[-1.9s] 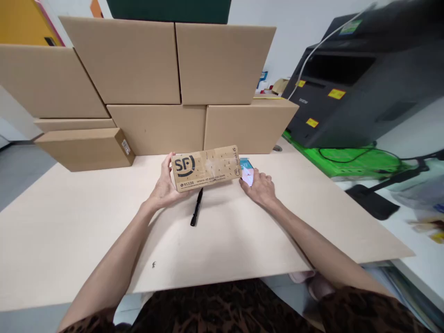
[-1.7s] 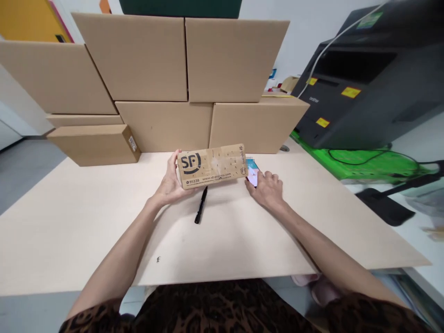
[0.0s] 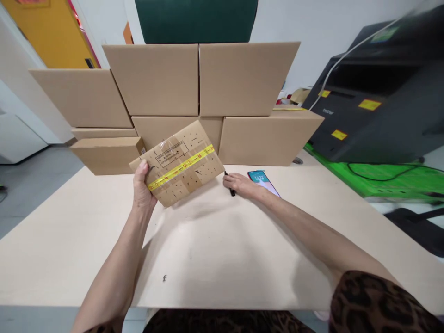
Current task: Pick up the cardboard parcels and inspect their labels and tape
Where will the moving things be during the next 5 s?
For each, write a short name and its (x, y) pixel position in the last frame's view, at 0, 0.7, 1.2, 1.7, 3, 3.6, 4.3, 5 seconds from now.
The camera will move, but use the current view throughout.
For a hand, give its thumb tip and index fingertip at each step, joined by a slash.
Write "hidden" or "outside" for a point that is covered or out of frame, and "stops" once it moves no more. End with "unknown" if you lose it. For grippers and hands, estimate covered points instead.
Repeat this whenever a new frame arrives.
SF cardboard parcel with yellow tape: (178, 164) (216, 191) (213, 174) (218, 175) (211, 189) (228, 183) (213, 186) (219, 184)
black marker pen: (230, 184) (251, 181) stops
left hand: (147, 161)/(152, 157) (190, 183)/(179, 159) (189, 175)/(189, 163) (191, 181)/(181, 161) (176, 168)/(174, 157) (213, 219)/(197, 161) (181, 167)/(182, 168) (201, 190)/(183, 166)
right hand: (227, 186)/(227, 192) (238, 190)/(230, 176) (240, 186)/(238, 167) (257, 166)/(238, 160) (241, 188)/(240, 157) (250, 165)/(236, 164) (237, 194)/(243, 158) (247, 165)/(240, 156)

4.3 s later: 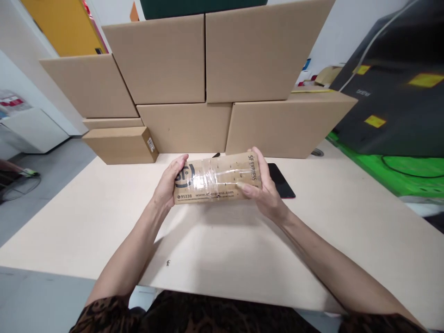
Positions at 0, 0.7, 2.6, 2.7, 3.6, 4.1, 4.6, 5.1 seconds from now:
SF cardboard parcel with yellow tape: (216, 177) (224, 175) (200, 186) (203, 185) (217, 170) (215, 172) (210, 185) (220, 173)
left hand: (184, 157)/(186, 158) (204, 181)/(187, 156) (212, 189)/(193, 146) (204, 180)/(182, 143) (213, 195)/(205, 166) (173, 163)/(185, 146) (177, 159)/(179, 153) (220, 201)/(188, 151)
right hand: (242, 186)/(251, 147) (255, 155)/(249, 146) unknown

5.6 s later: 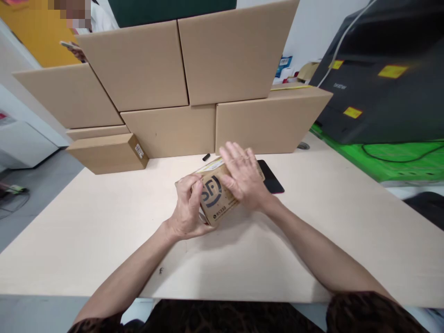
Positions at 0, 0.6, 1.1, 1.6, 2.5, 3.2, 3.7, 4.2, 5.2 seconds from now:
SF cardboard parcel with yellow tape: (216, 190) (218, 187) (216, 162) (199, 168) (207, 188) (197, 190) (208, 189) (221, 183) (217, 204)
left hand: (220, 215)/(201, 183) (223, 232)/(234, 236) (202, 192)/(192, 170) (214, 198)/(198, 169) (189, 181)/(177, 152) (227, 225)/(229, 187) (176, 177)/(180, 156) unknown
right hand: (218, 175)/(214, 152) (243, 159)/(234, 161) (243, 157)/(235, 146) (219, 184)/(229, 152) (218, 209)/(237, 165) (212, 223)/(235, 173) (224, 204)/(235, 165) (245, 184)/(235, 172) (245, 185)/(238, 184)

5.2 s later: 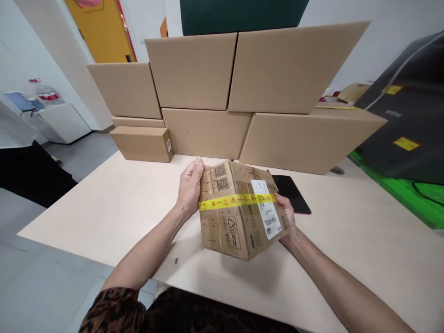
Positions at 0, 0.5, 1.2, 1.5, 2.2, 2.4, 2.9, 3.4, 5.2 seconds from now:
SF cardboard parcel with yellow tape: (241, 208) (240, 203) (251, 181) (246, 187) (246, 188) (247, 187) (246, 189) (238, 188) (237, 180)
left hand: (209, 161)/(207, 173) (222, 169)/(211, 169) (224, 175)/(217, 158) (232, 198)/(222, 163) (225, 176)/(218, 166) (220, 176)/(217, 165) (234, 186)/(211, 167) (218, 168)/(204, 160) (220, 208)/(205, 149)
right hand: (270, 196)/(262, 194) (267, 195)/(260, 192) (279, 190)/(272, 183) (271, 186)/(258, 184) (266, 193)/(282, 179) (301, 180)/(286, 180) (273, 188)/(278, 182) (253, 225)/(287, 170) (249, 204)/(276, 177)

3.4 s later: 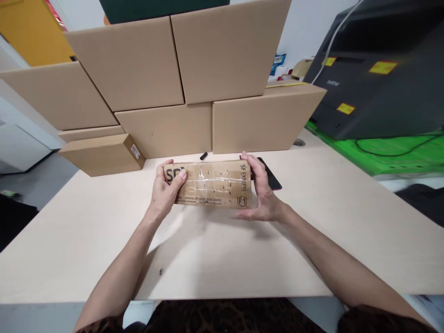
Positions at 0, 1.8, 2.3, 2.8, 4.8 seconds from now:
SF cardboard parcel with yellow tape: (208, 184) (206, 177) (218, 185) (230, 171) (217, 169)
left hand: (184, 169)/(173, 163) (196, 208)/(166, 153) (187, 191)/(189, 164) (189, 181)/(193, 166) (188, 183)/(185, 157)
right hand: (229, 217)/(246, 157) (224, 196)/(240, 166) (232, 196)/(226, 179) (251, 166)/(235, 166) (246, 167)/(238, 169)

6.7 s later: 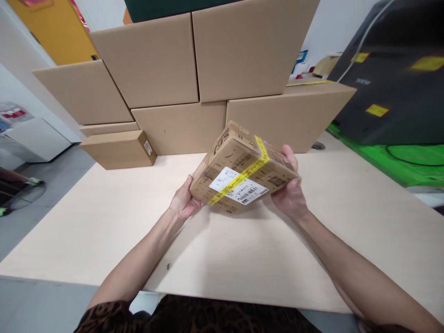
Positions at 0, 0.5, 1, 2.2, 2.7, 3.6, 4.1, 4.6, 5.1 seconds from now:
SF cardboard parcel with yellow tape: (241, 169) (243, 170) (225, 174) (235, 170) (216, 164) (228, 180) (234, 175) (227, 172) (210, 162)
left hand: (191, 176)/(201, 172) (196, 174)/(205, 168) (181, 166)/(185, 152) (216, 209)/(202, 161) (210, 200)/(186, 151) (202, 211)/(187, 152) (205, 206)/(188, 151) (208, 202)/(187, 153) (199, 194)/(179, 153)
right hand: (288, 178)/(282, 147) (289, 155)/(269, 147) (268, 162)/(260, 163) (243, 180)/(237, 195) (253, 175)/(240, 169) (247, 205)/(268, 152) (253, 201)/(270, 148) (248, 190)/(260, 150) (277, 162)/(275, 155)

